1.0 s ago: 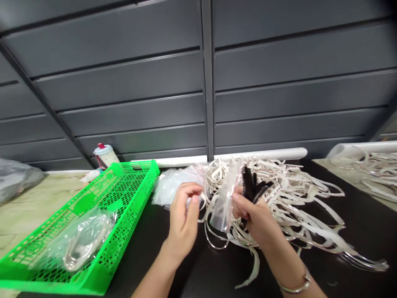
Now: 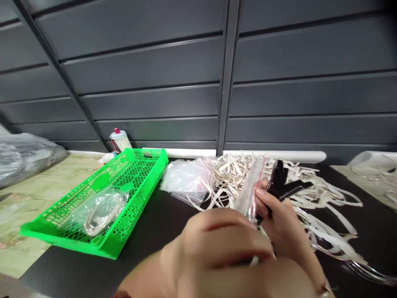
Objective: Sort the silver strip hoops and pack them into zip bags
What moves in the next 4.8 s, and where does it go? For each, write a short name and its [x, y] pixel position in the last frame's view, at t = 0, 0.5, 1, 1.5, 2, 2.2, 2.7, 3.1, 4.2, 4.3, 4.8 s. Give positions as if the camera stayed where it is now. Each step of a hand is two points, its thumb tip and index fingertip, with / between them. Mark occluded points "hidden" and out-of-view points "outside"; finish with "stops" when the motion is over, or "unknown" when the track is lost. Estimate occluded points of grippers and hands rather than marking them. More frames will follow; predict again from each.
clear zip bag with red seal: [251, 190] [227, 236] [227, 234] [222, 221] [218, 225] [215, 209] [205, 201] [201, 202] [202, 222] [200, 216] [223, 215]
bundle of black strips: [280, 184] [234, 203] [233, 200] [234, 198] [232, 216] [214, 222] [222, 223] [224, 224] [209, 223] [206, 220] [229, 238]
right hand: [254, 188]/[262, 198] [220, 212]/[219, 212] [222, 210]/[232, 220] [225, 205]/[234, 211] [221, 216]/[212, 222] [216, 221]/[200, 210] [210, 211]/[200, 202] [212, 215]/[203, 206] [222, 227]/[219, 223] [224, 227]/[225, 227] [246, 197]/[242, 205]

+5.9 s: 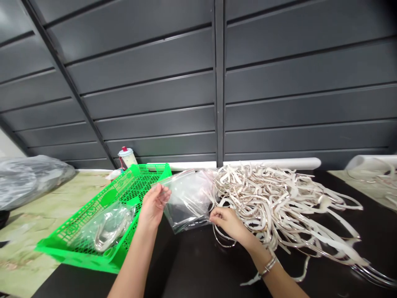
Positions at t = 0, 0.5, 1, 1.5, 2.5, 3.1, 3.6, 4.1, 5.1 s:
clear zip bag with red seal: [188, 201] [185, 201] [182, 199] [187, 211] [183, 226] [179, 231] [179, 218] [194, 286] [207, 278]
bundle of black strips: [190, 223] [189, 223] [175, 215] [187, 230] [182, 235] [175, 249] [185, 251] [194, 252] [207, 257]
left hand: [163, 183]/[162, 187] [154, 188]/[154, 188] [149, 188]/[149, 189] [162, 189]/[160, 194] [165, 201]/[162, 192] [165, 210]/[165, 215] [186, 228]/[185, 234] outside/[169, 280] [178, 263]/[182, 273]
right hand: [211, 218]/[211, 222] [211, 219]/[211, 224] [211, 214]/[209, 212] [208, 216]/[207, 222] [210, 215]/[207, 221] [211, 212]/[212, 217] [202, 236]/[199, 212] [212, 283]/outside [223, 267]/[226, 272]

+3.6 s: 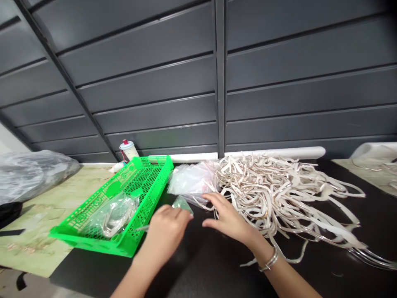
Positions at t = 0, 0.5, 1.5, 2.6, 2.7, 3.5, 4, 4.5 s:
clear zip bag with red seal: [180, 207] [195, 267] [208, 259] [209, 260] [208, 257] [141, 198] [104, 208] [111, 215]
bundle of black strips: [187, 236] [196, 237] [208, 242] [204, 243] [203, 243] [146, 221] [109, 220] [119, 224]
left hand: [186, 215]/[185, 220] outside/[172, 261] [181, 247]/[184, 255] [176, 244]/[182, 258] [175, 243]/[181, 252] [117, 190]/[122, 186] [87, 191]/[85, 194] [73, 194]/[55, 200]
right hand: [203, 223]/[199, 201] [212, 264]/[212, 278] [223, 250]/[225, 255] [225, 260]/[221, 254] [220, 264]/[215, 260] [223, 247]/[219, 251] [219, 251]/[217, 260] [217, 255]/[216, 263]

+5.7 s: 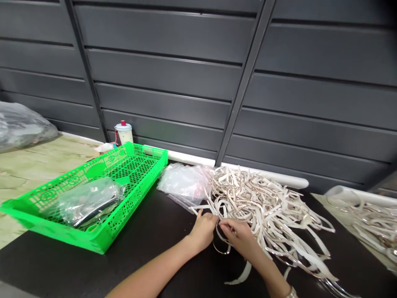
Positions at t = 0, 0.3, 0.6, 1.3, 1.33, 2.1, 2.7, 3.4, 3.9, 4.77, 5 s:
bunch of silver strip hoops: [208, 214] [203, 213] [204, 212] [206, 217] [206, 217] [188, 212] [186, 199] [199, 205] [203, 210] [190, 200] [192, 200]
left hand: [210, 225]/[219, 222] [206, 232]/[215, 231] [201, 234]/[213, 237] [209, 221]/[213, 223] [209, 219]/[213, 222] [185, 196]/[189, 203] [194, 201]/[197, 200] [206, 213]/[207, 213] [208, 215]/[212, 213] [199, 205]/[199, 200] [199, 206]/[202, 203]
right hand: [222, 224]/[219, 228] [214, 215]/[216, 216] [217, 217]/[218, 221] [229, 204]/[229, 217] [229, 204]/[228, 216] [214, 228]/[207, 229] [229, 201]/[226, 204] [236, 200]/[232, 197] [236, 218]/[218, 222] [228, 217]/[220, 218] [222, 220]/[217, 222]

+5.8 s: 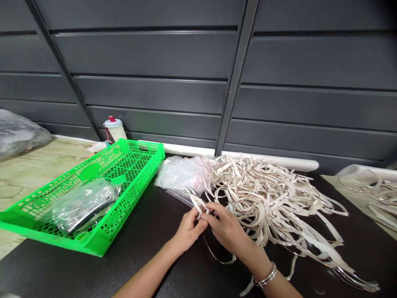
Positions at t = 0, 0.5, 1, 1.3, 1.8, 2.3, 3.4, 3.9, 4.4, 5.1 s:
bunch of silver strip hoops: [198, 204] [202, 205] [206, 207] [207, 209] [206, 209] [207, 207] [194, 197] [217, 171] [217, 175] [224, 179]
left hand: [208, 219]/[210, 213] [211, 227]/[218, 221] [211, 230]/[217, 228] [212, 232]/[214, 231] [213, 231]/[218, 233] [209, 234]/[209, 238] [194, 197]/[197, 208] [216, 171]/[224, 180] [217, 173]/[224, 185] [225, 182]/[235, 194]
right hand: [213, 218]/[200, 216] [209, 218]/[209, 205] [206, 220]/[211, 220] [208, 215]/[212, 220] [207, 217]/[211, 219] [208, 229]/[205, 223] [264, 195]/[259, 197] [282, 183]/[280, 184] [264, 202]/[265, 204] [273, 205]/[273, 212]

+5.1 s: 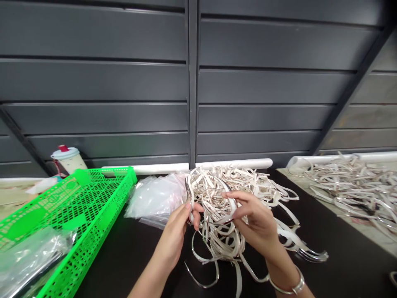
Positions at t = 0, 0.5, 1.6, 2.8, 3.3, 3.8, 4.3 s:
bunch of silver strip hoops: [190, 199] [190, 198] [180, 209] [171, 200] [183, 199] [175, 190] [213, 217]
single silver strip hoop: hidden hidden hidden [217, 223] [228, 190] [213, 218] [218, 220]
left hand: [191, 202]/[203, 211] [189, 202]/[202, 212] [176, 198]/[176, 212] [169, 198]/[168, 220] [183, 197]/[190, 208] [178, 200]/[188, 206] [221, 229]/[222, 242]
right hand: [234, 214]/[233, 222] [225, 200]/[234, 201] [242, 201]/[241, 203] [220, 225]/[225, 234] [225, 196]/[222, 194] [225, 217]/[221, 223] [229, 224]/[226, 230]

